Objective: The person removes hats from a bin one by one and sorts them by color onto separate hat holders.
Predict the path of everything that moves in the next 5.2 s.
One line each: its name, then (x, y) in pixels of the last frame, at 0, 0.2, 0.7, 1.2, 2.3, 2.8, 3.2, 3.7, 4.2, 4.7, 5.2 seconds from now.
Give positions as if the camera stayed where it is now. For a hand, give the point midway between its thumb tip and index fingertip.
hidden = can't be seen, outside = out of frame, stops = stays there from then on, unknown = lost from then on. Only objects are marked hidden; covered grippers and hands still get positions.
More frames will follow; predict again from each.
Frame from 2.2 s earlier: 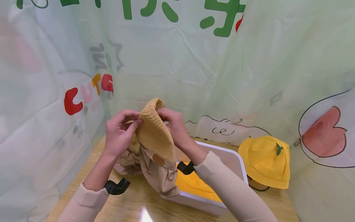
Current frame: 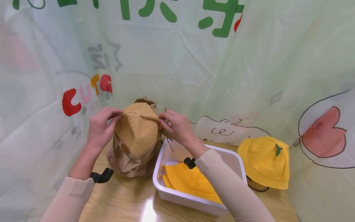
left hand: (131, 115) (131, 115) (132, 114) (132, 114) (134, 115) (135, 116) (137, 117) (149, 123) (150, 125) (148, 126) (145, 125)
right hand: (167, 120) (167, 120) (166, 120) (165, 119) (164, 119) (165, 122) (165, 123) (152, 117) (151, 122) stops

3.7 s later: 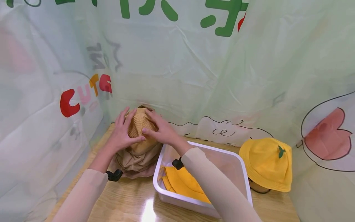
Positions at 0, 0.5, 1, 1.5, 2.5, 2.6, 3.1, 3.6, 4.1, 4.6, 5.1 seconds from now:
left hand: (149, 124) (150, 127) (149, 127) (145, 127) (143, 128) (143, 128) (142, 132) (150, 132) stops
right hand: (153, 119) (151, 123) (151, 124) (151, 125) (151, 126) (150, 126) (150, 127) (151, 127) (151, 128) (152, 129) (150, 131)

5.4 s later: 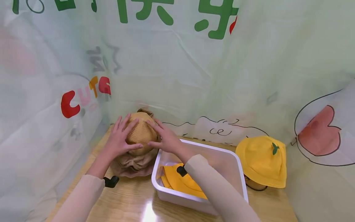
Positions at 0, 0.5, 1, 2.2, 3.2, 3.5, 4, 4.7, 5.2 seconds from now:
yellow bucket hat with green sprout: (185, 181) (185, 181) (185, 181) (185, 181) (196, 179) (198, 178) (202, 171) (212, 163) (228, 158)
left hand: (149, 133) (166, 155) (178, 170) (183, 175) unknown
right hand: (156, 132) (184, 143) (204, 161) (213, 170) (211, 168) (214, 164) (218, 159) (231, 149) (246, 142)

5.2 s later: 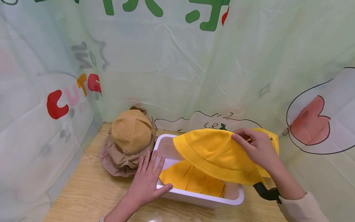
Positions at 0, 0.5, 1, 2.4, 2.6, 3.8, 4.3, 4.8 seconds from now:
yellow bucket hat with green sprout: (221, 154) (237, 144) (255, 146) hidden hidden hidden (312, 147) (301, 147)
right hand: (240, 137) (262, 129) (284, 130) unknown

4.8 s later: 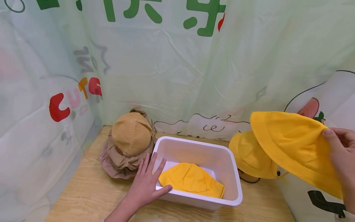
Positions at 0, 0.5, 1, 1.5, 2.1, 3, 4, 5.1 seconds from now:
yellow bucket hat with green sprout: (295, 146) (282, 149) (274, 147) (271, 146) (268, 145) (265, 147) (262, 147) (258, 149)
right hand: (334, 131) (311, 134) (299, 133) (296, 129) (295, 130) (292, 133) (288, 135) (285, 138)

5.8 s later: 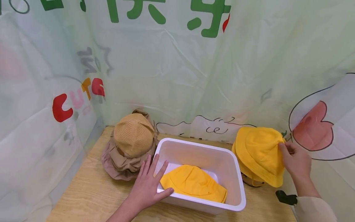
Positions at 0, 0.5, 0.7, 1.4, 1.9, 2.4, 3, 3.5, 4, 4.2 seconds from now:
left hand: (179, 174) (230, 163) (254, 156) (267, 144) (276, 148) (274, 149) (264, 152) (273, 153) stops
right hand: (289, 145) (292, 142) (294, 143) (292, 141) (292, 141) (290, 141) (286, 142) (281, 148) (277, 151) (278, 149)

